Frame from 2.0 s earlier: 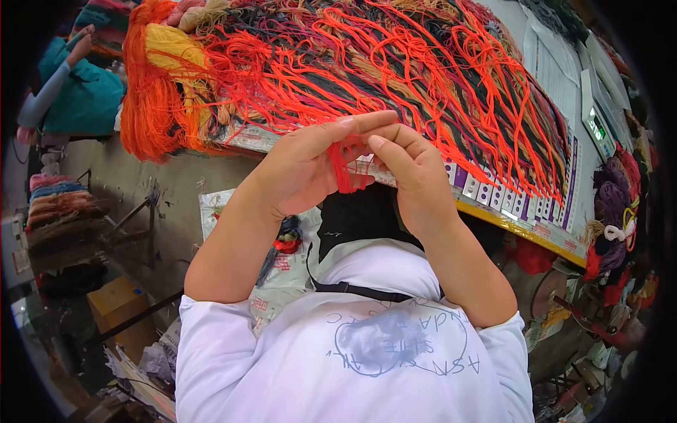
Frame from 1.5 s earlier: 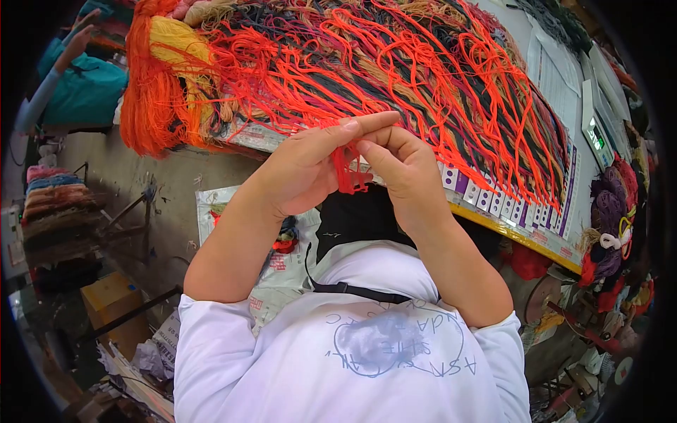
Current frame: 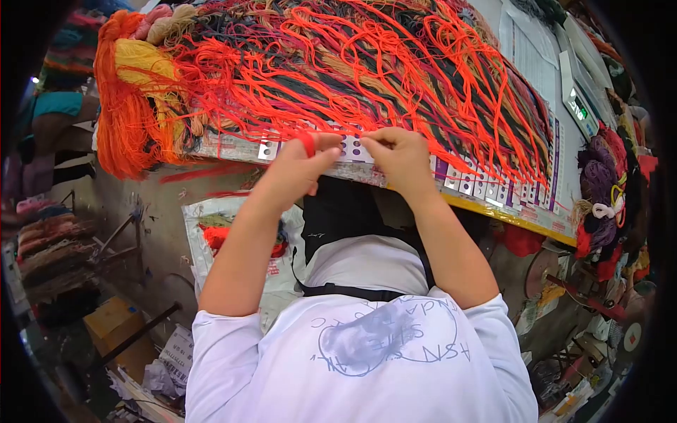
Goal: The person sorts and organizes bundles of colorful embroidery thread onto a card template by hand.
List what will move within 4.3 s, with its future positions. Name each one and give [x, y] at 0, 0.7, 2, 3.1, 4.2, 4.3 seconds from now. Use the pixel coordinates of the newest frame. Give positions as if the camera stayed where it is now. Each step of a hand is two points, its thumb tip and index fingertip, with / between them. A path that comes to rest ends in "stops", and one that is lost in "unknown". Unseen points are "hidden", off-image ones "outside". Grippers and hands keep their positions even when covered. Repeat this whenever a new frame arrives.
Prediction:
bundle of red-orange thread: [306, 144] [330, 128] [284, 120] [308, 132] [337, 169] [337, 167]
red-orange thread strand: [360, 135] [359, 145] [351, 121] [357, 134] hidden hidden
left hand: [334, 148]/[339, 138] [356, 144]/[357, 144] [309, 105]/[312, 74] [316, 75]/[342, 72] [345, 119]/[387, 127] [344, 121]/[387, 128]
right hand: [368, 141]/[369, 136] [369, 153]/[368, 146] [384, 145]/[385, 121] [367, 147]/[370, 135] [384, 144]/[368, 147] [384, 150]/[367, 160]

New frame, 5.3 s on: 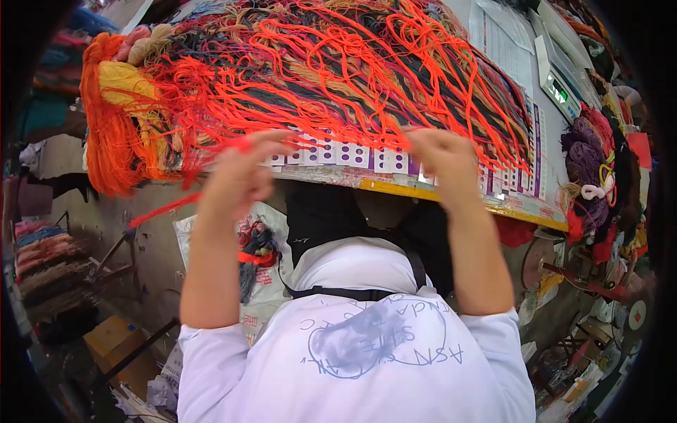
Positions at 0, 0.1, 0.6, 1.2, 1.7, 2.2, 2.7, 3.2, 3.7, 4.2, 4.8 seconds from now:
bundle of red-orange thread: [235, 148] [291, 153] [317, 136] [270, 145] [311, 122] [148, 113] [332, 169] [328, 158] [207, 196] [316, 150] [337, 137]
red-orange thread strand: [405, 131] [355, 141] [348, 148] [325, 139] [353, 137] [310, 128] hidden hidden hidden hidden hidden
red-orange thread strand: hidden hidden hidden hidden hidden hidden hidden hidden [524, 234] [371, 147] [367, 151]
left hand: [262, 145]/[274, 135] [321, 156]/[324, 148] [343, 147]/[344, 155] [262, 111]/[263, 119] [347, 133]/[348, 117] [138, 57]/[141, 47] [331, 137]/[377, 124] [341, 143]/[374, 139] [84, 191]/[84, 191] [344, 159]/[348, 151] [361, 148]/[361, 149]
right hand: [422, 137]/[418, 134] [361, 143]/[363, 142] [356, 154]/[358, 151] [364, 154]/[366, 153] [363, 141]/[369, 135] [363, 149]/[366, 140] [339, 167]/[338, 164] [370, 159]/[368, 161] [616, 243]/[615, 250] [374, 147]/[376, 149] [374, 160]/[374, 154]

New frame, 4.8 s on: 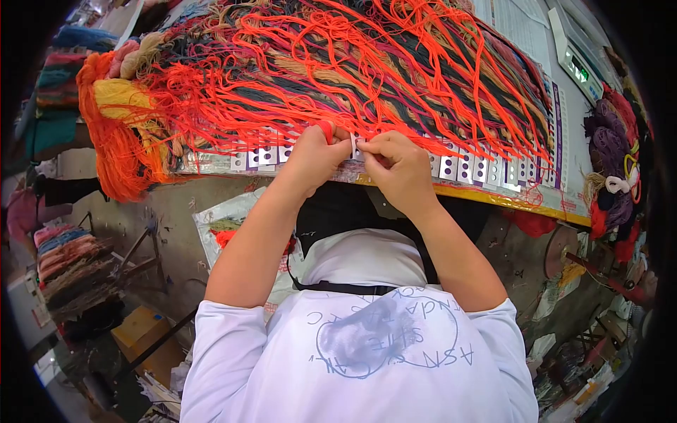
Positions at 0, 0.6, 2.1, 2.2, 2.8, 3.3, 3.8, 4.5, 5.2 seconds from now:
bundle of red-orange thread: [326, 131] [267, 147] [338, 184] [338, 185] [168, 185] [334, 145] [348, 133] [314, 124] [167, 135]
red-orange thread strand: [359, 145] [324, 137] hidden hidden hidden hidden hidden hidden hidden
red-orange thread strand: hidden hidden [345, 171] [346, 170] [549, 232] [383, 145] [385, 145] [382, 146] [342, 128]
white and purple punched card: hidden hidden hidden hidden [368, 154] [368, 154] [386, 151] [379, 153] [379, 153]
left hand: [353, 142]/[353, 143] [250, 114]/[252, 100] [328, 145]/[389, 130] [325, 146]/[392, 133] [110, 171]/[110, 164] [366, 159]/[370, 154] [379, 147]/[378, 149] [344, 124]/[346, 112] [155, 73]/[147, 63]
right hand: [367, 155]/[366, 147] [372, 147]/[376, 148] [353, 187]/[356, 187] [357, 185]/[358, 186] [628, 254]/[628, 256] [386, 150]/[392, 150] [395, 159]/[394, 151] [396, 149]/[402, 145] [394, 148]/[398, 139]

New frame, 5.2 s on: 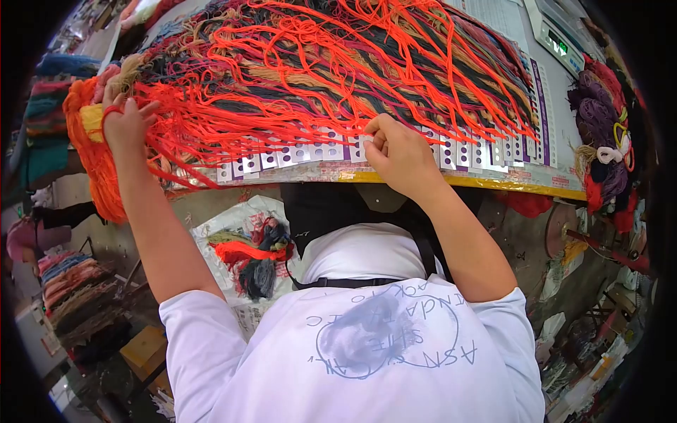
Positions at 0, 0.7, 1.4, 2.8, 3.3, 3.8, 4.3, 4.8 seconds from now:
bundle of red-orange thread: [153, 153] [335, 183] [242, 182] [350, 132] [295, 149] [333, 122] [165, 154] [340, 181]
red-orange thread strand: hidden hidden [377, 201] [468, 152] [350, 136] [377, 131] [333, 120] hidden
white and purple punched card: hidden hidden [330, 149] [377, 144] [365, 148] hidden hidden hidden
left hand: [136, 96]/[128, 86] [331, 149]/[379, 122] [189, 144]/[194, 156] [375, 144]/[377, 145] [283, 119]/[285, 119] [369, 135]/[371, 106] [114, 98]/[115, 87] [355, 143]/[378, 140]
right hand: [372, 142]/[375, 133] [346, 173]/[346, 171] [442, 204]/[442, 206] [391, 154]/[392, 147] [392, 146]/[397, 145] [391, 142]/[393, 136] [389, 145]/[389, 118] [437, 145]/[438, 152]

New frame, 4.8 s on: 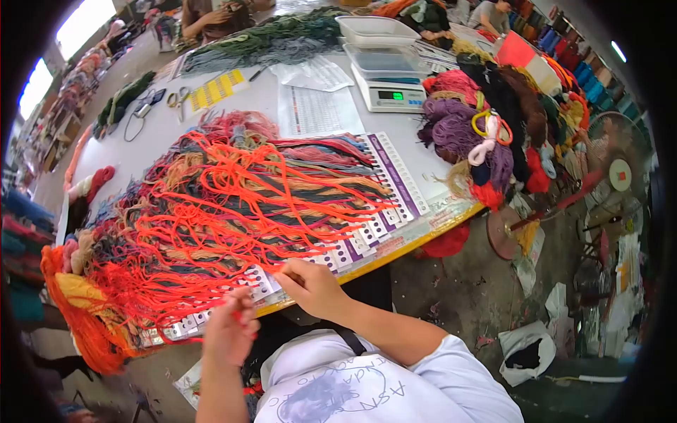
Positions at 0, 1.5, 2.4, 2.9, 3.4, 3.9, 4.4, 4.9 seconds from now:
bundle of red-orange thread: [227, 323] [270, 294] [261, 300] [264, 299] [181, 354] [245, 290] [261, 273] [225, 295]
red-orange thread strand: hidden [291, 295] [283, 304] [284, 297] [428, 265] [359, 253] [358, 247] [281, 275]
left hand: [227, 298]/[243, 289] [278, 293]/[298, 285] [273, 300]/[286, 291] [275, 298]/[283, 294] [94, 361]/[92, 358] [267, 289]/[272, 281] [284, 274]/[285, 278] [210, 272]/[214, 272]
right hand: [277, 278]/[285, 279] [303, 299]/[300, 301] [291, 302]/[287, 308] [295, 297]/[291, 301] [529, 201]/[534, 208] [289, 272]/[294, 271] [296, 281]/[293, 276] [308, 278]/[306, 272]

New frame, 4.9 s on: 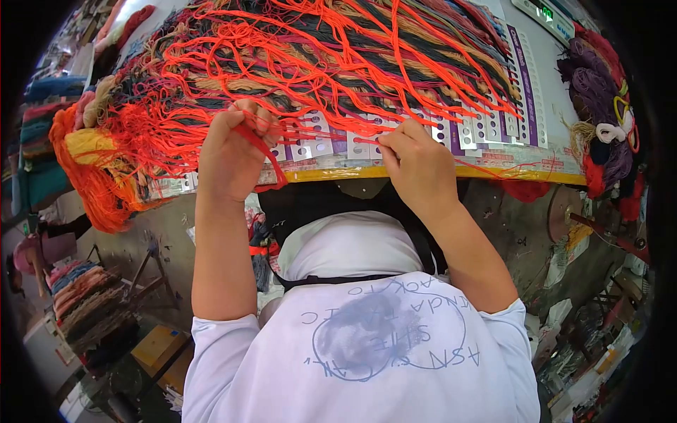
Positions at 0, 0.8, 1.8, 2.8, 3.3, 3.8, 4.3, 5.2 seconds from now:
bundle of red-orange thread: [259, 146] [298, 112] [324, 182] [295, 151] [288, 151] [230, 178] [159, 205] [348, 124]
red-orange thread strand: [354, 135] [357, 119] hidden hidden hidden hidden hidden hidden
red-orange thread strand: hidden hidden [341, 170] [337, 150] [327, 154] [391, 182] [540, 175] [508, 154]
white and purple punched card: hidden hidden hidden hidden hidden [358, 146] [358, 146] [380, 144]
left hand: [244, 108]/[249, 109] [337, 122]/[341, 87] [318, 133]/[381, 121] [333, 147]/[369, 131] [323, 150]/[368, 130] [161, 135]/[161, 149] [81, 184]/[86, 158] [379, 143]/[378, 148]
right hand: [388, 152]/[389, 143] [378, 140]/[375, 113] [343, 187]/[346, 184] [373, 165]/[361, 153] [347, 173]/[341, 170] [512, 157]/[506, 151] [627, 199]/[624, 181] [397, 152]/[396, 145]

